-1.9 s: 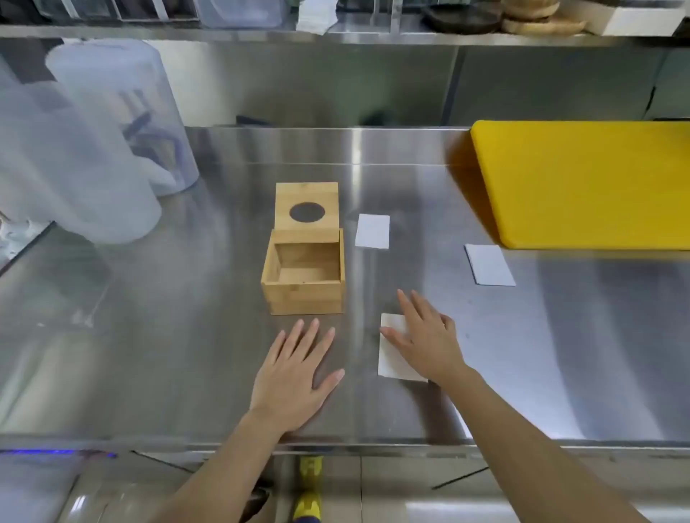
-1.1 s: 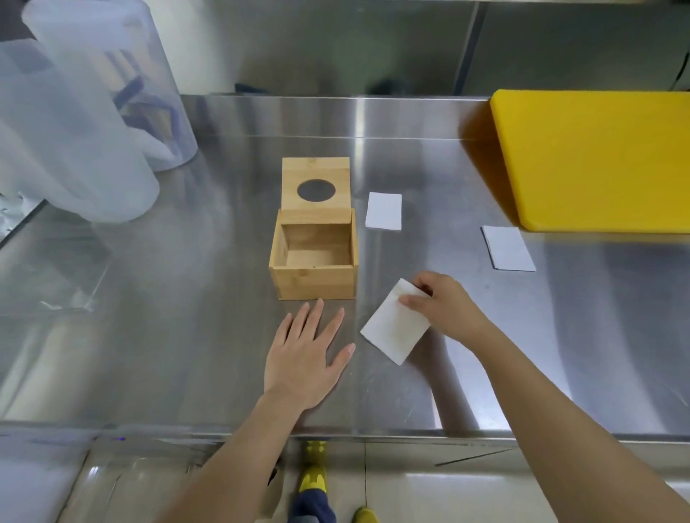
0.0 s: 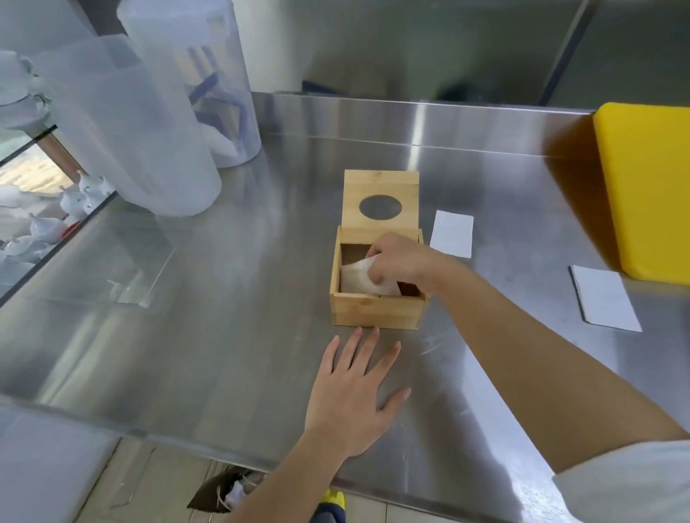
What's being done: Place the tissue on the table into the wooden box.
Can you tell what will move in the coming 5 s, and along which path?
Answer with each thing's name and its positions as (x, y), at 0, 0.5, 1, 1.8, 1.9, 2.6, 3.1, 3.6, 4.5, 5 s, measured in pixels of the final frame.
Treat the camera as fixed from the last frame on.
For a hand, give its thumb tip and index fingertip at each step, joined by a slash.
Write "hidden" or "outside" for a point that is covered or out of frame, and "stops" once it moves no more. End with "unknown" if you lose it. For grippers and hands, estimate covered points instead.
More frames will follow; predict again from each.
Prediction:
white folded tissue: (605, 298) (605, 298) (605, 298) (596, 291) (598, 294) (597, 293) (539, 198) (382, 277) (376, 284) (366, 284)
right hand: (377, 281)/(376, 270) (375, 269)/(375, 283) (376, 271)/(367, 270) (609, 286)/(628, 279) (616, 295)/(632, 285) (599, 305)/(618, 311) (560, 205)/(556, 206) (395, 260)/(395, 266) (394, 265)/(390, 275) (383, 274)/(378, 278)

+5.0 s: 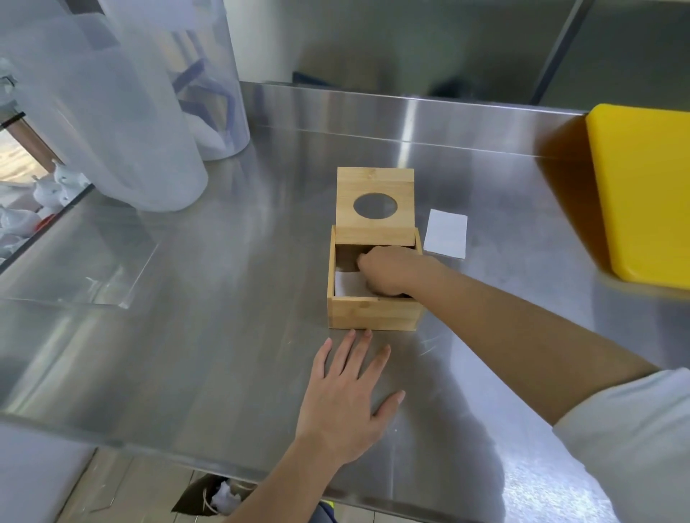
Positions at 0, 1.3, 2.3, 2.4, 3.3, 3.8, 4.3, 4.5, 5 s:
white folded tissue: (446, 234) (444, 231) (371, 282) (367, 283) (365, 286) (353, 291) (365, 292) (369, 282) (369, 282)
left hand: (399, 386)/(386, 343) (395, 393)/(383, 353) (396, 386)/(382, 349) (396, 387)/(383, 348) (396, 386)/(383, 346) (397, 385)/(384, 346) (395, 421)/(385, 388) unknown
right hand: (377, 275)/(371, 278) (449, 232)/(453, 226) (383, 263)/(378, 274) (378, 269)/(375, 277) (365, 274)/(365, 277) (351, 291)/(341, 295) (351, 284)/(357, 281) (373, 237)/(365, 225) outside

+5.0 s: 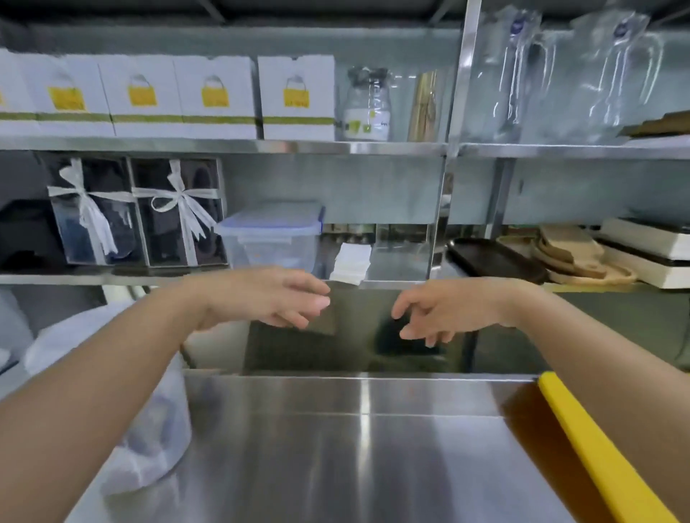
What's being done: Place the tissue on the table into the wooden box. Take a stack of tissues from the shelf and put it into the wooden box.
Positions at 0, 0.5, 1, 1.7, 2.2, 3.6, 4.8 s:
stack of white tissues: (351, 263) (351, 263) (353, 264) (339, 322) (342, 348) outside outside
left hand: (334, 308)/(335, 297) (349, 265)/(332, 239) (359, 276)/(345, 257) (314, 287)/(337, 312) (328, 348)/(329, 353) outside outside
right hand: (399, 331)/(388, 319) (364, 247)/(377, 243) (360, 258)/(352, 269) (354, 305)/(348, 310) (357, 333)/(368, 350) outside outside

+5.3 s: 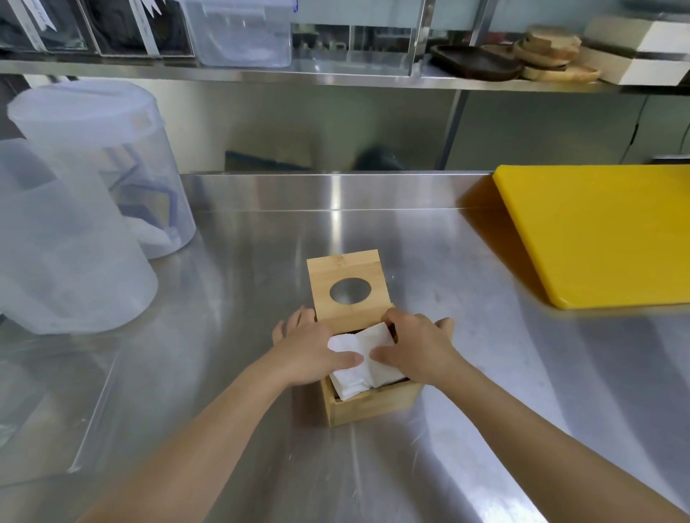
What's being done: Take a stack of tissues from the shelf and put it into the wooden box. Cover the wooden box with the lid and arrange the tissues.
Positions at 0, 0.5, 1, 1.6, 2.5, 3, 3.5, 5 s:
wooden lid with oval hole: (350, 290) (350, 290) (350, 290) (350, 290) (350, 290) (350, 290) (357, 284) (369, 352)
left hand: (362, 351)/(346, 326) (354, 351)/(336, 344) (347, 343)/(338, 334) (348, 373)/(338, 366) (331, 357)/(341, 369) (329, 317)/(326, 311) (331, 327)/(331, 300) (348, 365)/(326, 315)
right hand: (372, 338)/(382, 324) (378, 344)/(389, 337) (383, 371)/(392, 340) (398, 344)/(395, 351) (402, 364)/(394, 366) (400, 303)/(406, 296) (395, 325)/(386, 303) (402, 369)/(382, 328)

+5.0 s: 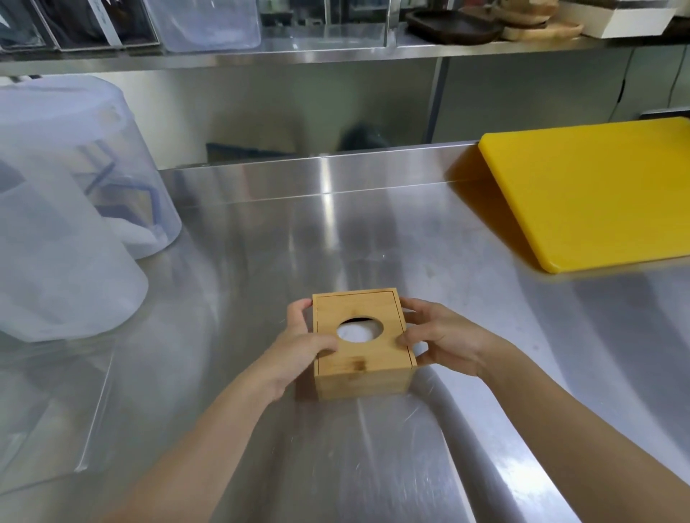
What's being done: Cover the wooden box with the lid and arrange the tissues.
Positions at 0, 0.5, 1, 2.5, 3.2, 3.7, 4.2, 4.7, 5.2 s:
stack of white tissues: (360, 332) (360, 332) (360, 332) (352, 330) (362, 327) (376, 325) (362, 324) stops
left hand: (341, 345)/(318, 299) (383, 363)/(338, 287) (382, 361)/(344, 290) (379, 363)/(350, 300) (365, 335)/(357, 328) (373, 323)/(367, 331) (351, 327)/(340, 328) (358, 320)/(350, 321) (371, 337)/(357, 346)
right hand: (395, 345)/(374, 306) (377, 317)/(371, 315) (352, 334)/(344, 321) (366, 326)/(356, 328) (373, 327)/(369, 330) (387, 322)/(380, 324) (386, 319)/(383, 321) (371, 332)/(370, 322) (358, 329)/(373, 330)

